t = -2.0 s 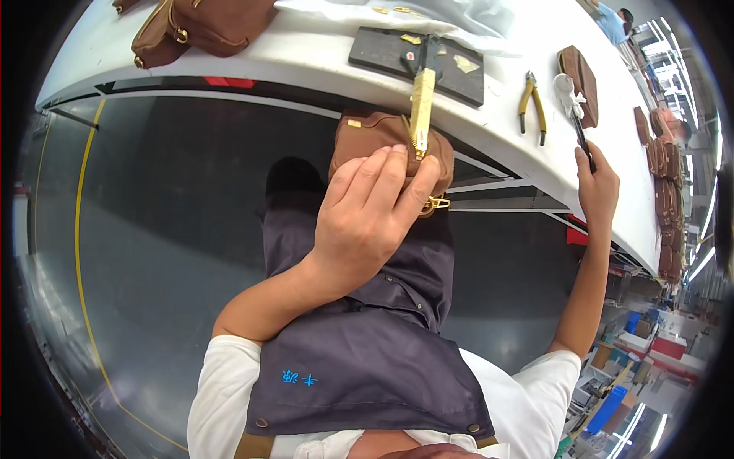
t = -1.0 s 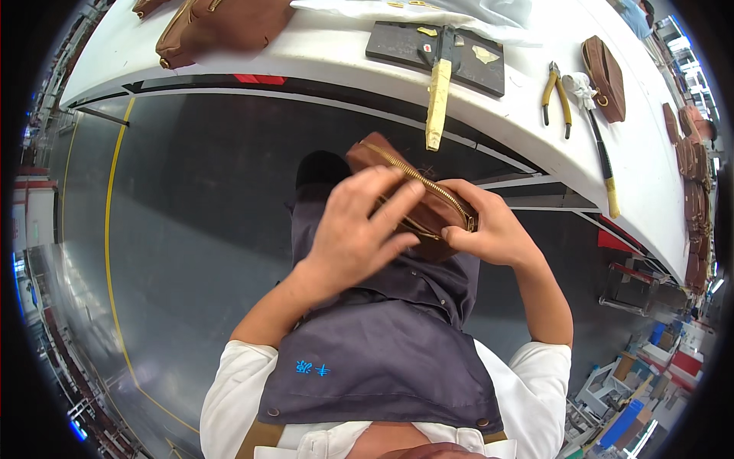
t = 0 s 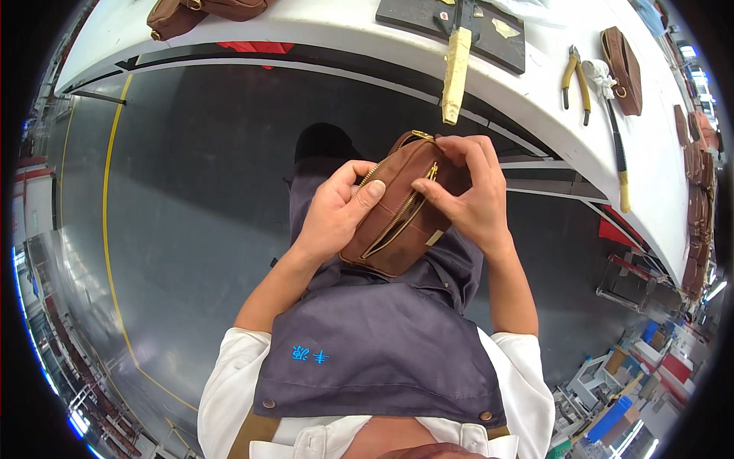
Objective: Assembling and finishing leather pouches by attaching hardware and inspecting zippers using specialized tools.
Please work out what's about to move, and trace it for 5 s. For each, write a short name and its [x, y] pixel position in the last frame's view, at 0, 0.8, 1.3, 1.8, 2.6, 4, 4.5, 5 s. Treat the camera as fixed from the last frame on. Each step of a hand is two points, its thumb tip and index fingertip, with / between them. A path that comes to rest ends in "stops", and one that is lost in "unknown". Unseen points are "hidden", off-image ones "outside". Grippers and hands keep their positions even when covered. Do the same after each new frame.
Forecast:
brown leather zip pouch: [401, 207] [410, 197] [384, 201] [370, 199] [382, 206] [380, 223] [384, 227] [392, 242]
yellow-handled pliers: [575, 80] [575, 80] [575, 80] [575, 80] [575, 80] [575, 80] [597, 84] [452, 234]
left hand: [381, 179]/[387, 175] [387, 178]/[398, 176] [361, 159]/[359, 128] [341, 132]/[366, 135] [369, 185]/[375, 157] [350, 233]/[362, 229] [370, 245]/[391, 210] [388, 264]/[426, 214]
right hand: [415, 182]/[438, 147] [389, 215]/[405, 217] [423, 155]/[413, 146] [402, 176]/[391, 196] [427, 171]/[433, 154] [563, 110]/[575, 109] [600, 110]/[588, 103] [483, 235]/[476, 223]

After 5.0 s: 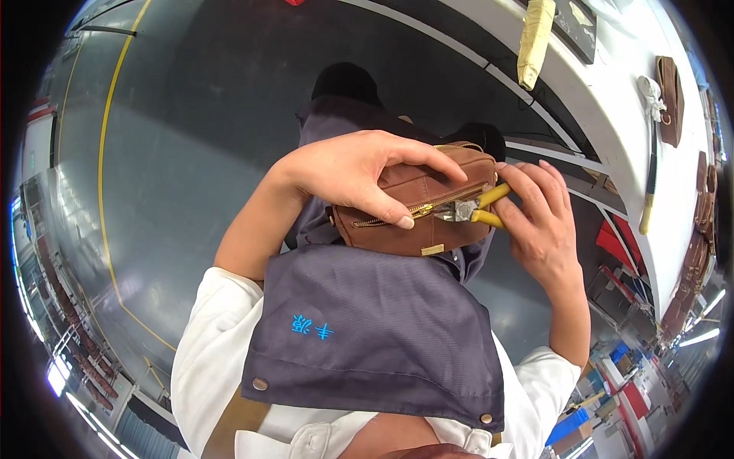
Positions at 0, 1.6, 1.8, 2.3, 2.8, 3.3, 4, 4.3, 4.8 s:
brown leather zip pouch: [413, 204] [413, 207] [415, 206] [421, 203] [417, 178] [391, 180] [414, 168] stops
yellow-handled pliers: [478, 208] [471, 206] [472, 206] [516, 182] [626, 80] stops
right hand: [506, 216]/[503, 202] [502, 209]/[505, 199] [503, 211]/[505, 200] [544, 183]/[550, 177] [515, 146]/[523, 116] [439, 142]/[420, 129] [447, 143]/[464, 105] [452, 148]/[458, 123] [465, 135]/[461, 124]

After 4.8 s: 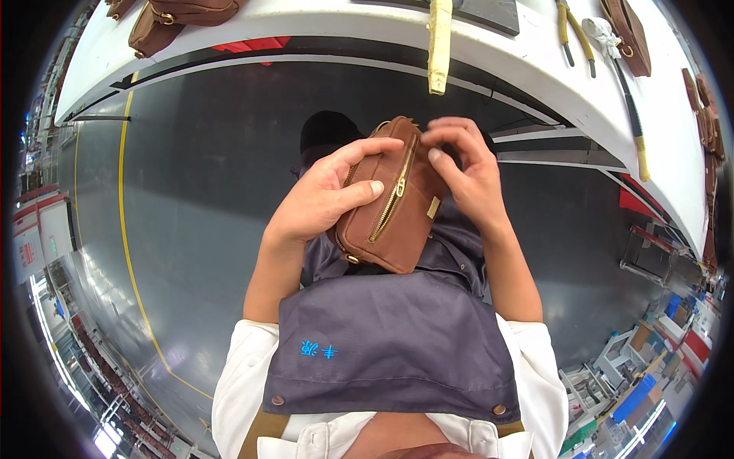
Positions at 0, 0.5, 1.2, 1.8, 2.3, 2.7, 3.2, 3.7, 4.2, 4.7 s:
brown leather zip pouch: [390, 197] [388, 200] [387, 189] [389, 164] [393, 163] [384, 162] [303, 146] outside outside outside
brown leather zip pouch: [627, 33] [627, 33] [627, 33] [627, 33] [627, 33] [627, 33] [627, 33] [627, 33] [621, 22] [662, 34]
left hand: [381, 187]/[399, 144] [360, 131]/[383, 119] [373, 185]/[386, 129] [373, 213]/[369, 132] [398, 210]/[400, 182] [385, 218]/[390, 199] [234, 200]/[222, 170] outside outside [322, 132]/[292, 93]
right hand: [434, 149]/[428, 140] [418, 151]/[400, 154] [424, 155]/[421, 141] [418, 172]/[425, 168] [437, 180]/[429, 160] [429, 172]/[424, 164] [452, 149]/[453, 144] [520, 150]/[518, 144] [616, 36]/[628, 34] unknown

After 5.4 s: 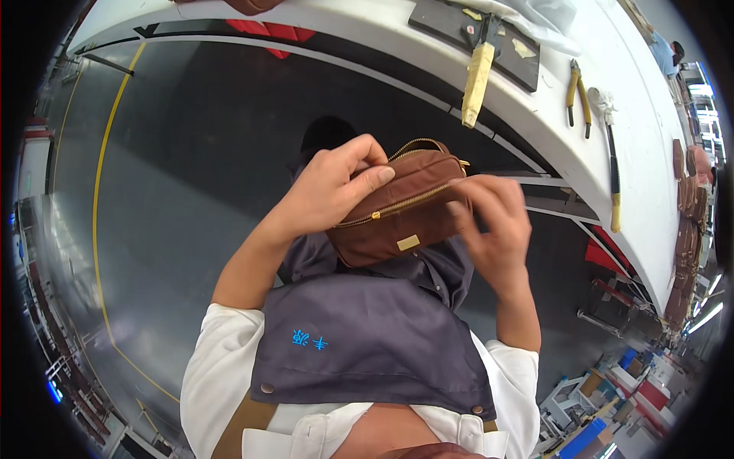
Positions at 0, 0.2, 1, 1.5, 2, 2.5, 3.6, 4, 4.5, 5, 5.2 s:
brown leather zip pouch: [398, 209] [391, 220] [355, 222] [357, 220] [360, 225] [360, 226] [354, 212] [350, 174] [345, 174] [391, 186] [412, 163]
small gold zipper pull: hidden hidden hidden hidden [516, 48] [512, 65] [432, 182] [404, 189] [397, 183] [419, 209] [426, 178]
left hand: [389, 176]/[378, 175] [393, 171]/[383, 174] [353, 186]/[355, 179] [357, 207]/[357, 199] [370, 217]/[359, 207] [370, 217]/[360, 209] [383, 208]/[388, 195] [395, 192]/[394, 184] [391, 188]/[392, 175] [415, 206]/[413, 199] [421, 181]/[420, 173]
right hand: [455, 204]/[459, 183] [404, 227]/[397, 206] [522, 65]/[519, 53] outside [522, 49]/[521, 42] [522, 73]/[521, 62] [443, 183]/[442, 174] [409, 190]/[411, 177] [400, 184]/[410, 180] [427, 178]/[429, 156] [457, 170]/[466, 163]

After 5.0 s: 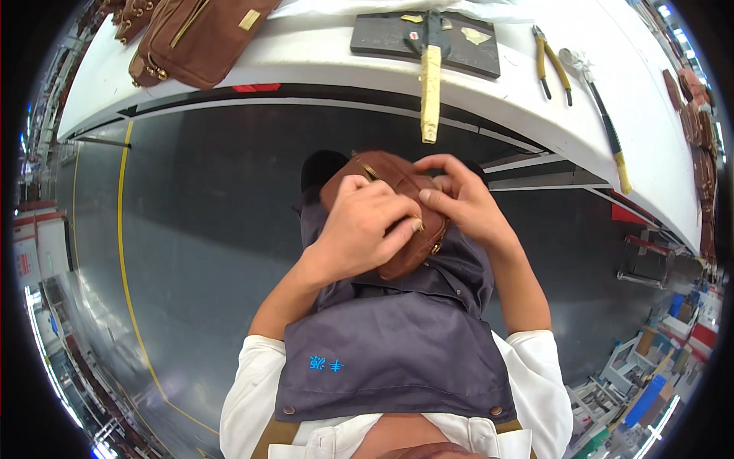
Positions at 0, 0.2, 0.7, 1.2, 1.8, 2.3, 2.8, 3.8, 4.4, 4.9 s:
brown leather zip pouch: [388, 209] [398, 184] [407, 169] [402, 154] [417, 143] [401, 142] [404, 143] [410, 143] [407, 145] [401, 145]
mallet with white wrapped head: [601, 114] [601, 114] [601, 114] [601, 114] [601, 114] [605, 117] [539, 148] [555, 140] [538, 160] [548, 166]
small gold zipper pull: [419, 225] [413, 197] [424, 139] [419, 124] [426, 122] [431, 125] [440, 123] stops
left hand: [413, 223]/[410, 217] [408, 201]/[405, 193] [417, 139]/[413, 132] [406, 110]/[397, 97] [409, 189]/[437, 141] [410, 181]/[435, 145] [416, 175]/[445, 139] [425, 174]/[451, 140] [429, 175]/[451, 139] [434, 174]/[450, 139]
right hand: [421, 192]/[419, 169] [444, 180]/[453, 169] [458, 137]/[456, 134] [443, 128]/[450, 126] [521, 105]/[521, 102] [601, 111]/[593, 123] [538, 168]/[537, 146] [557, 157]/[559, 122] [539, 176]/[534, 138] [550, 174]/[543, 139]

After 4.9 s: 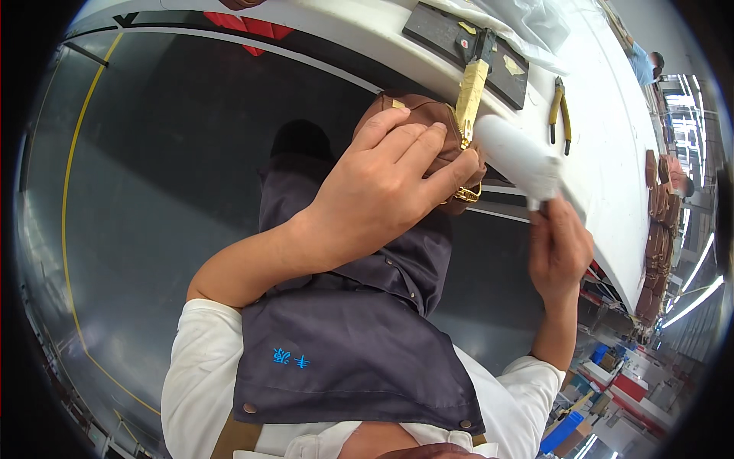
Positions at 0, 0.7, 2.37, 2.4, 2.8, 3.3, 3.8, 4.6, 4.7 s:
brown leather zip pouch: [421, 141] [428, 142] [368, 221] [369, 220] [375, 218] [378, 213] [362, 217] [362, 212] [356, 213]
mallet with white wrapped head: [541, 204] [600, 178] stops
small gold zipper pull: [466, 135] [456, 131] [395, 196] [395, 195] [408, 190] [366, 230] [361, 222] [358, 204] [353, 202]
left hand: [442, 179]/[471, 153] [420, 176]/[460, 154] [371, 189]/[380, 187] [371, 190]/[381, 187] [371, 191]/[383, 190] [366, 177]/[380, 179] [357, 165]/[372, 183] [354, 208]/[361, 160] [343, 209]/[353, 149]
right hand: [538, 211]/[545, 180] [514, 156]/[500, 158] [394, 206]/[406, 183] [395, 205]/[406, 183] [400, 199]/[413, 200] [367, 230]/[380, 236] [387, 192]/[392, 166] [419, 188]/[430, 166] [470, 177]/[482, 163]

